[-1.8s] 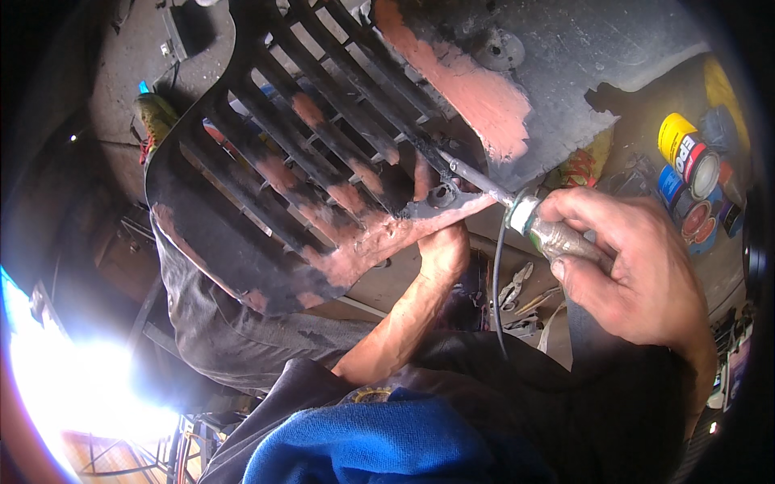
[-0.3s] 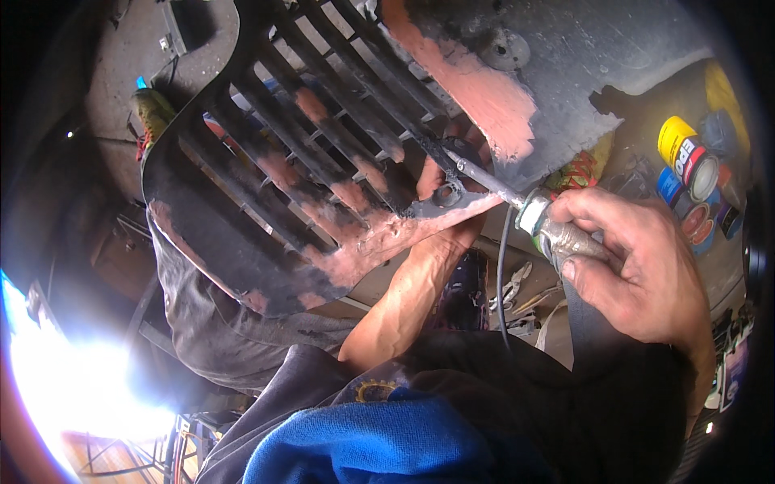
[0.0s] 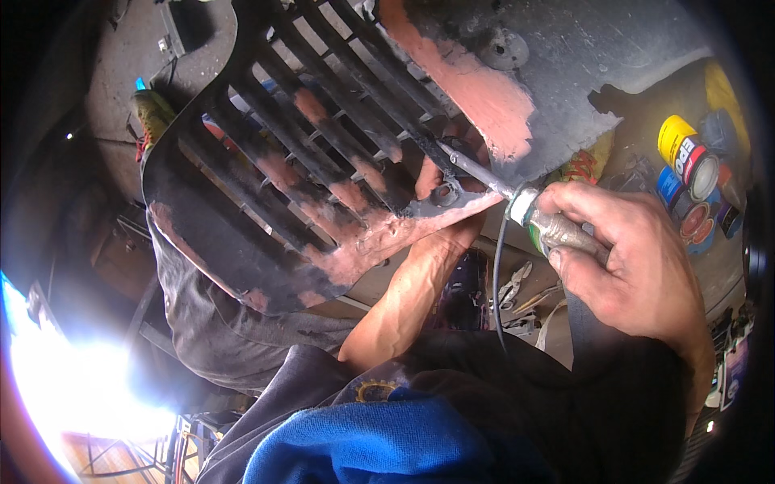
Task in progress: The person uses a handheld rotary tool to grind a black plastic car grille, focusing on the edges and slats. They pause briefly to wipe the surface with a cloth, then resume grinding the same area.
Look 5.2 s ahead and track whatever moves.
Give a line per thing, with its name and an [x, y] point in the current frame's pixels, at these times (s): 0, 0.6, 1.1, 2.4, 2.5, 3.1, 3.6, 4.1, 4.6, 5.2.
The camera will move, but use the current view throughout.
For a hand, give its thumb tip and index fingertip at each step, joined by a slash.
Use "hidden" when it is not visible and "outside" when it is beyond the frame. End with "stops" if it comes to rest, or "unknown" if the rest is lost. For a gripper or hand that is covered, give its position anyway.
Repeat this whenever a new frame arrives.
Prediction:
right hand: [576, 256]/[556, 213] [574, 252]/[554, 208] [581, 257]/[563, 216] [568, 252]/[550, 214] [572, 257]/[553, 218] [571, 249]/[553, 207] [563, 239]/[548, 198] [578, 259]/[562, 221] [569, 244]/[553, 210] [570, 264]/[552, 221]

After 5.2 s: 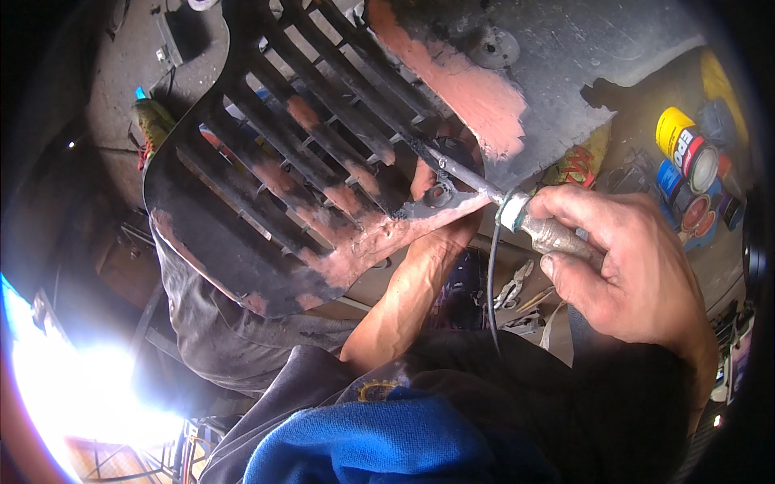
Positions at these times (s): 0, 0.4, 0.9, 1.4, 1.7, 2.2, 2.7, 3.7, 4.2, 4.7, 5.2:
soldering iron with taped handle: [513, 211] [515, 198] [521, 202] [516, 199] [511, 197] [577, 175] [536, 204] [511, 203] [517, 213] [511, 198] [523, 193]
left hand: [433, 144]/[453, 129] [434, 141]/[457, 117] [432, 145]/[453, 124] [431, 140]/[458, 118] [436, 141]/[459, 119] [464, 204]/[468, 196] [451, 234]/[449, 208] [465, 213]/[473, 193] [470, 214]/[473, 194] [474, 204]/[443, 157] [475, 204]/[446, 163]
right hand: [566, 261]/[546, 219] [571, 247]/[554, 209] [573, 247]/[554, 211] [571, 243]/[552, 212] [565, 245]/[546, 209] [625, 250]/[604, 173] [587, 252]/[566, 200] [564, 254]/[542, 210] [569, 265]/[550, 218] [560, 245]/[544, 202] [574, 248]/[553, 198]

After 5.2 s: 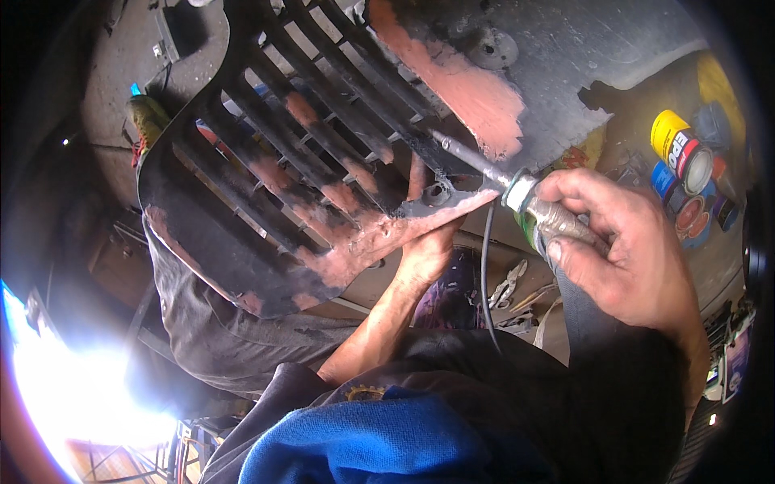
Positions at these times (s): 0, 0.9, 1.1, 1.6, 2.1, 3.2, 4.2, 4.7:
soldering iron with taped handle: [519, 192] [509, 205] [511, 206] [697, 147] [622, 127] stops
left hand: [469, 204]/[440, 163] [466, 206]/[456, 174] [466, 203]/[446, 171] [460, 190]/[432, 153] [472, 196]/[428, 151] [481, 196]/[435, 149] [433, 163]/[455, 145] [427, 154]/[449, 128]
right hand: [568, 246]/[547, 197] [554, 258]/[536, 209] [558, 262]/[541, 210] [679, 202]/[689, 160] [615, 152]/[626, 141] [476, 166]/[457, 140] [467, 160]/[461, 141] [655, 93]/[653, 76]

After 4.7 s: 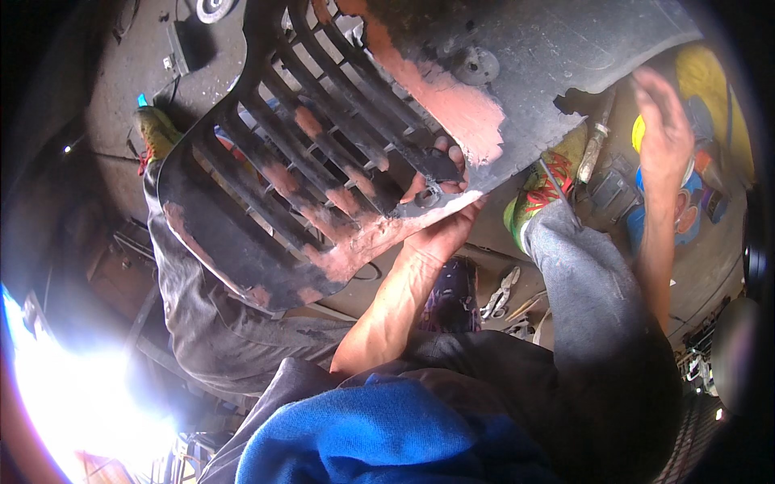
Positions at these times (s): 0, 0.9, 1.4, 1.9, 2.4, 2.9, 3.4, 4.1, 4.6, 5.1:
soldering iron with taped handle: [601, 129] [641, 138] [593, 186] [525, 184] [525, 191] [518, 201] [507, 209] [501, 211] [498, 210] [493, 209]
right hand: [630, 94]/[628, 79] [628, 168]/[631, 158] [630, 226]/[627, 168] [579, 219]/[552, 182] [581, 226]/[558, 184] [570, 236]/[550, 201] [555, 247]/[534, 211] [543, 251]/[534, 218] [539, 251]/[530, 217] [534, 250]/[526, 216]

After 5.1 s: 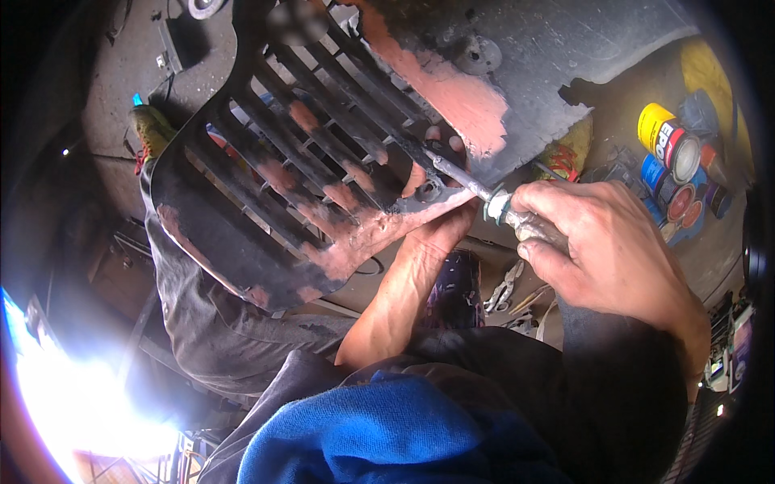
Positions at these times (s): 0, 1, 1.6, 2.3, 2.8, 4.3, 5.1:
soldering iron with taped handle: [498, 204] hidden [636, 113] stops
left hand: [416, 153]/[434, 136] [428, 167]/[447, 146] [450, 245]/[448, 222] [477, 241]/[473, 226] [486, 245]/[477, 229] [477, 248]/[473, 231] [473, 248]/[469, 229]
right hand: [540, 248]/[532, 212] [717, 189]/[711, 148] [613, 131]/[621, 122] [588, 141]/[591, 133] [587, 144]/[590, 134] [582, 150]/[585, 143] [579, 154]/[580, 140]

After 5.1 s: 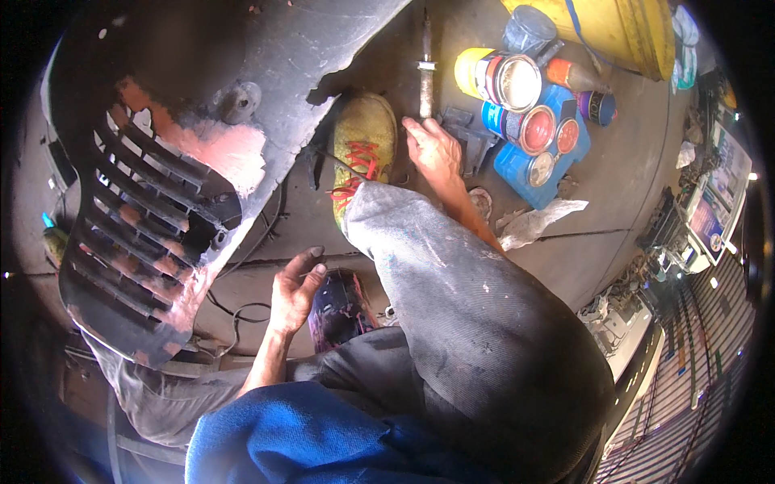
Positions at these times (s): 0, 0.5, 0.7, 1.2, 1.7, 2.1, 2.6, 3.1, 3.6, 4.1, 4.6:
left hand: [322, 267]/[319, 251] [340, 262]/[336, 233] [340, 233]/[327, 196] unknown
right hand: [410, 136]/[405, 123] [408, 146]/[408, 145] [367, 210]/[365, 205] unknown

